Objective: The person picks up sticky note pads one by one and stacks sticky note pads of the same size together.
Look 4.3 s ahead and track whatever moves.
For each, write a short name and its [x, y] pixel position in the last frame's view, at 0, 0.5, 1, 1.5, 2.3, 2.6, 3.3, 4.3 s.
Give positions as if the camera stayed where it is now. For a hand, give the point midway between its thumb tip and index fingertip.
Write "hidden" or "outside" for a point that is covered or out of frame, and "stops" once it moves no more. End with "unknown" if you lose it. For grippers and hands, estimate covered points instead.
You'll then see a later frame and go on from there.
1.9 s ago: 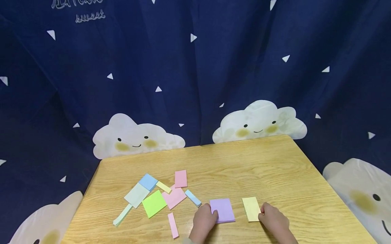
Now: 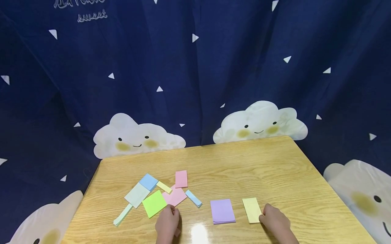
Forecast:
bright green square sticky note pad: [155, 204] [155, 204] [154, 203] [155, 203] [155, 204] [155, 205] [156, 207] [153, 215]
left hand: [177, 209] [163, 207] [149, 209] [150, 207] [150, 208] [152, 210] [157, 202] [148, 213]

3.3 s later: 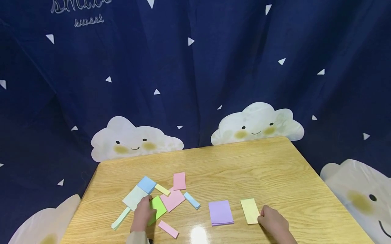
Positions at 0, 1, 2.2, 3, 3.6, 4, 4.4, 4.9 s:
bright green square sticky note pad: [154, 210] [151, 218] [163, 211] [180, 210] [190, 208] [195, 208] [201, 208] [205, 207]
left hand: [155, 204] [147, 216] [159, 208] [177, 205] [186, 204] [191, 204] [196, 203] [200, 203]

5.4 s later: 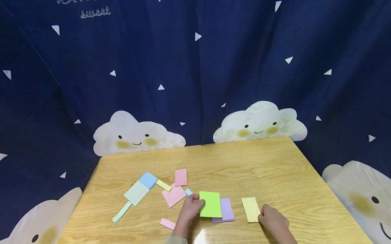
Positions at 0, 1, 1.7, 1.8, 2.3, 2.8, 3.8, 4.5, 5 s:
bright green square sticky note pad: [210, 204] [221, 208] stops
left hand: [205, 200] [216, 204] [213, 206] [213, 206] [206, 206] [195, 204] [175, 201] [167, 200] [170, 199]

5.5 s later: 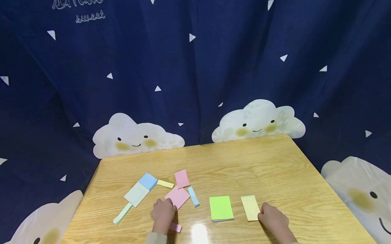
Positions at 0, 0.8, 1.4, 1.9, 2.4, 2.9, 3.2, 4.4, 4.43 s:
pink square sticky note pad: [177, 198] [182, 202] [182, 202] [184, 203] [182, 206] [181, 208] [181, 212] [176, 212] [176, 212]
pink narrow sticky note pad: [174, 227] [174, 227] [174, 227] [174, 227] [174, 227] [174, 227] [172, 233] [170, 234] [168, 233]
left hand: [175, 207] [178, 203] [179, 200] [180, 201] [179, 200] [184, 202] [183, 206] [173, 207] [173, 207]

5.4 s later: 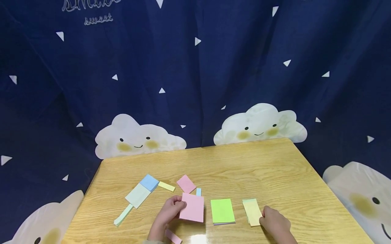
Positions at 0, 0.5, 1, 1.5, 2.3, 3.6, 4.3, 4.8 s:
pink square sticky note pad: [192, 207] [202, 205] [209, 205] [217, 207] [223, 208] stops
left hand: [188, 202] [197, 200] [204, 201] [212, 203] [218, 205] [214, 210] [200, 205] [188, 205]

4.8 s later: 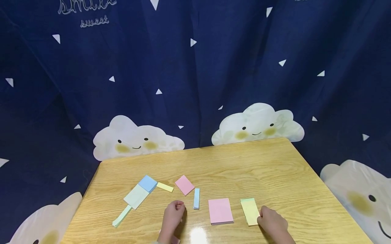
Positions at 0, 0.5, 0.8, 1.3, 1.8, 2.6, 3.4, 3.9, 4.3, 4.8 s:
pale green narrow sticky note pad: [122, 216] [122, 216] [122, 216] [122, 216] [122, 216] [124, 214] [127, 217] [129, 219] [132, 223] [142, 219]
left hand: [186, 205] [173, 204] [164, 204] [152, 206] [143, 207] [123, 212] [129, 219] [132, 221] [135, 219] [143, 216]

